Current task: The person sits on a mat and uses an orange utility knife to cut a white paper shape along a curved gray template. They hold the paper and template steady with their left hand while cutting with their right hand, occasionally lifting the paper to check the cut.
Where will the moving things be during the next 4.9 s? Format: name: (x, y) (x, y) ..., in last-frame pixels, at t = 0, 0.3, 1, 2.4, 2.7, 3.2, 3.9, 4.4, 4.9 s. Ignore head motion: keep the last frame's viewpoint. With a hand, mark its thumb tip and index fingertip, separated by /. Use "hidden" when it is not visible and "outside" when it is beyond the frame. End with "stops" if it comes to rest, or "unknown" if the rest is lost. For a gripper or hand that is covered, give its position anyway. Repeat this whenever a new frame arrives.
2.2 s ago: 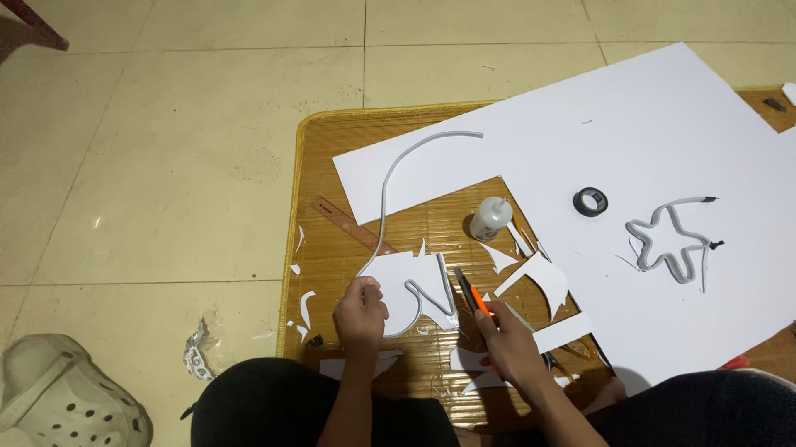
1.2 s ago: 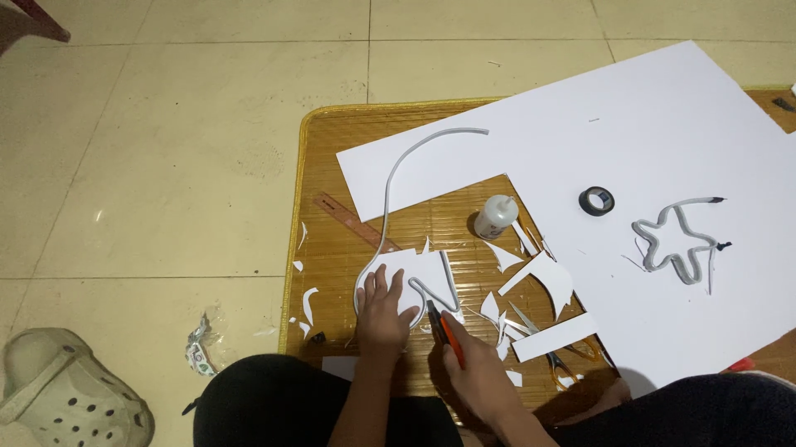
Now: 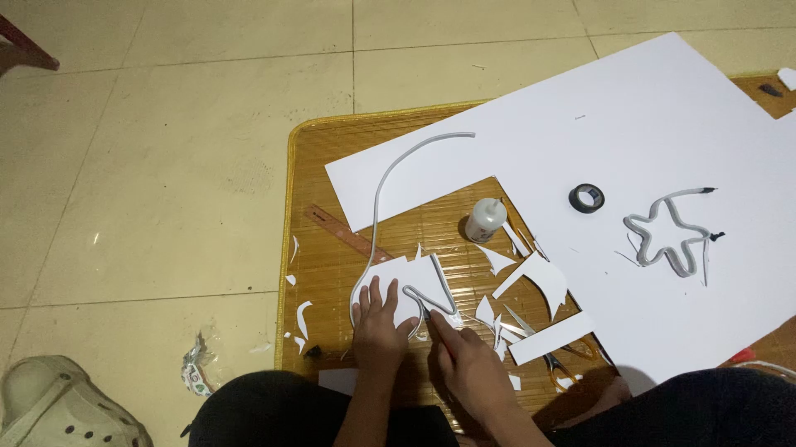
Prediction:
orange utility knife: (435, 335) (434, 335) (432, 335) (422, 339) (419, 342) (418, 349) (438, 353) (445, 322) (441, 324)
right hand: (440, 348)/(434, 314) (438, 347)/(434, 313) (433, 353)/(433, 314) (418, 358)/(432, 332) (413, 361)/(434, 330) (415, 366)/(430, 335) (449, 377)/(441, 333) (460, 348)/(444, 312) (459, 346)/(441, 312)

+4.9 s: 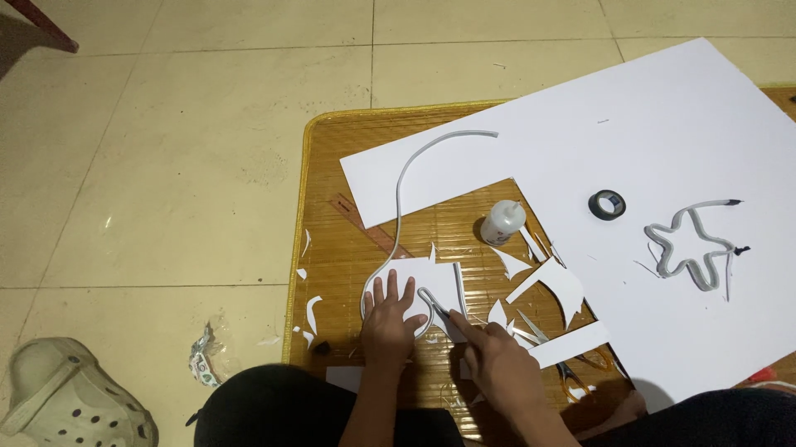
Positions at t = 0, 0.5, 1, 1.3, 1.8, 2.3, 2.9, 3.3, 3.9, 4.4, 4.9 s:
orange utility knife: (454, 325) (453, 323) (452, 321) (451, 322) (451, 321) (451, 322) (455, 329) (458, 331) (513, 330) (521, 339) (540, 369)
white paper shape with curved gray strip: (414, 294) (414, 294) (414, 294) (415, 294) (414, 293) (414, 295) (413, 294) (413, 295) (415, 295) (419, 297) (430, 301)
left hand: (432, 313)/(413, 282) (430, 316)/(413, 281) (425, 315)/(413, 281) (430, 312)/(413, 281) (429, 311)/(413, 280) (423, 313)/(412, 279) (425, 312)/(410, 279) (421, 314)/(411, 281) (411, 303)/(398, 275) (378, 292)/(354, 284) (397, 303)/(405, 298)
right hand: (471, 349)/(454, 313) (470, 347)/(452, 311) (469, 348)/(453, 313) (470, 348)/(452, 311) (470, 347)/(452, 311) (468, 347)/(453, 312) (473, 355)/(448, 314) (482, 363)/(460, 321) (526, 350)/(518, 334) (463, 334)/(476, 319) (479, 317)/(476, 309)

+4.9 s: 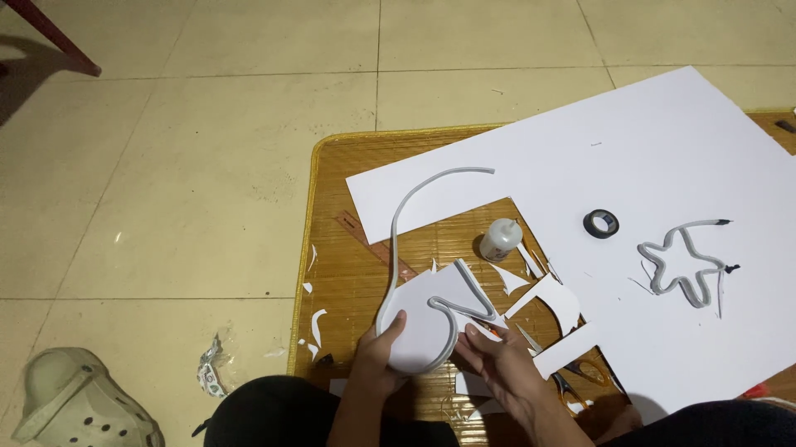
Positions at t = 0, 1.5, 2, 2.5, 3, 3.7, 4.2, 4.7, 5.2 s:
white paper shape with curved gray strip: (429, 315) (426, 306) (433, 313) (434, 315) (433, 316) (444, 341) (446, 354) (446, 352) (442, 347)
left hand: (398, 317)/(406, 313) (394, 310)/(393, 297) (402, 315)/(404, 302) (403, 316)/(406, 301) (404, 317)/(404, 303) (415, 346)/(402, 330) (418, 361)/(400, 340) (416, 358)/(409, 339) (409, 355)/(397, 338)
right hand: (477, 331)/(474, 324) (466, 321)/(452, 321) (468, 321)/(455, 324) (465, 325)/(462, 319) (468, 325)/(452, 322) (481, 358)/(467, 350) (494, 355)/(471, 360) (482, 370)/(469, 353) (485, 366)/(472, 353)

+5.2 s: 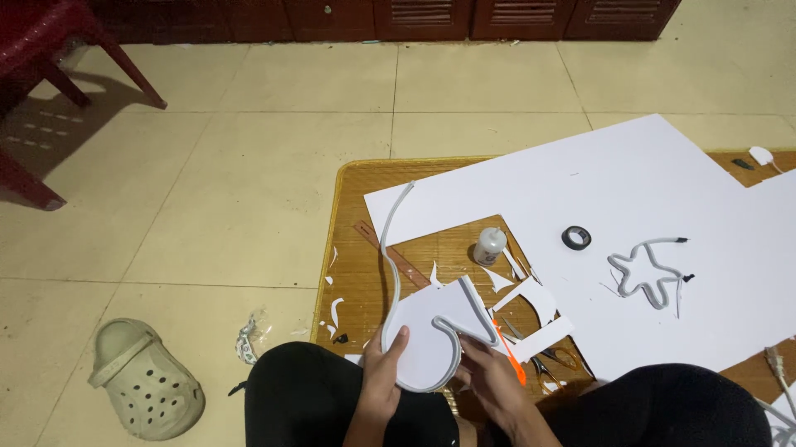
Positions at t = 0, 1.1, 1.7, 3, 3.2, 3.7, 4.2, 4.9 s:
orange utility knife: (510, 358) (497, 349) (484, 324) (450, 350) (448, 344) (444, 330) stops
white paper shape with curved gray strip: (433, 330) (414, 319) (391, 314) (391, 326) stops
left hand: (404, 332)/(395, 323) (387, 319)/(372, 313) (376, 322)/(346, 303) (407, 349)/(409, 311) (408, 347)/(415, 312) stops
right hand: (468, 345)/(458, 339) (494, 335)/(496, 329) (481, 324)/(486, 311) (447, 359)/(454, 332) (444, 359)/(455, 332) (444, 355)/(449, 322) (445, 357)/(446, 325) (447, 360)/(443, 334)

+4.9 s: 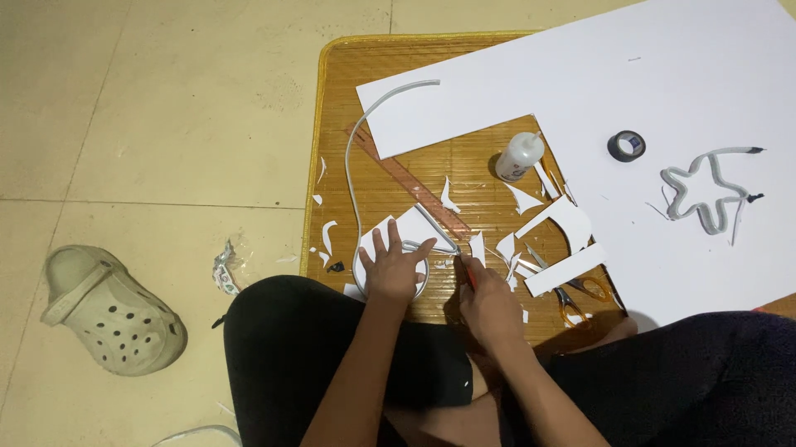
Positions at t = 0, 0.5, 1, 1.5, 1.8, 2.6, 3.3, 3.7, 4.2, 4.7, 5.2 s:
orange utility knife: (470, 276) (471, 274) (470, 268) (448, 297) (428, 286) (518, 242) (538, 237) (538, 237) (538, 237) (538, 237) (522, 234)
white paper shape with curved gray strip: (403, 250) (403, 250) (402, 248) (402, 249) (403, 253) (403, 248) (415, 260) (421, 251) (423, 252) (424, 252) (406, 255)
left hand: (420, 275)/(433, 239) (420, 275)/(434, 239) (420, 274)/(435, 238) (418, 275)/(433, 242) (415, 271)/(434, 238) (408, 258)/(399, 225) (405, 231)/(379, 201) (403, 227)/(376, 204) (414, 233)/(403, 215) (416, 237)/(401, 217) (418, 239)/(412, 221)
right hand: (467, 290)/(463, 261) (466, 290)/(463, 263) (458, 289)/(460, 265) (449, 282)/(455, 268) (433, 278)/(447, 269) (512, 273)/(527, 247) (461, 278)/(464, 260) (482, 254)/(472, 246) (483, 252)/(474, 248) (492, 250)/(482, 247) (497, 253)/(524, 242)

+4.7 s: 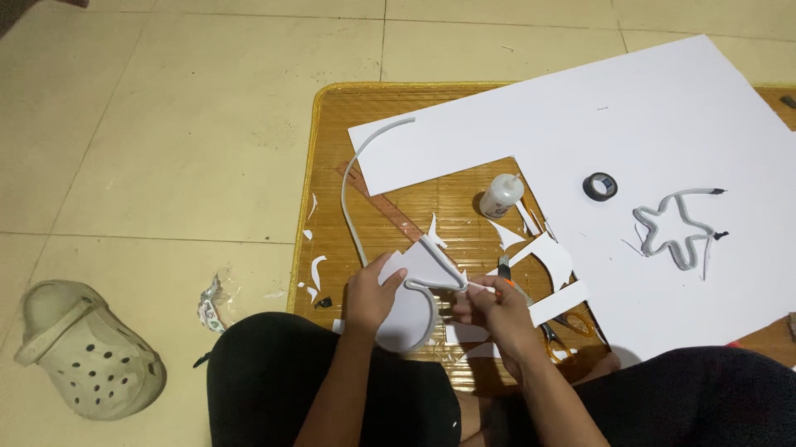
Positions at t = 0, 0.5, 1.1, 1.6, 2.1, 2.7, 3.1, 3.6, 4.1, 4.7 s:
orange utility knife: (505, 278) (500, 273) (445, 253) (440, 252) (437, 257) (431, 261) (429, 258) (429, 260) (432, 261) (437, 268)
white paper shape with curved gray strip: (409, 289) (393, 292) (387, 293) stops
left hand: (402, 274)/(388, 255) (404, 276)/(398, 259) (414, 265)/(399, 238) (413, 263)/(396, 235) (414, 262)/(397, 235) (414, 257)/(394, 232) stops
right hand: (474, 288)/(465, 284) (480, 291)/(505, 279) (445, 276)/(443, 256) (436, 277)/(434, 257) (433, 279)/(430, 257) (432, 286)/(430, 265) (426, 282)/(428, 269) (428, 286)/(429, 268) (430, 290)/(431, 270) (436, 296)/(437, 278)

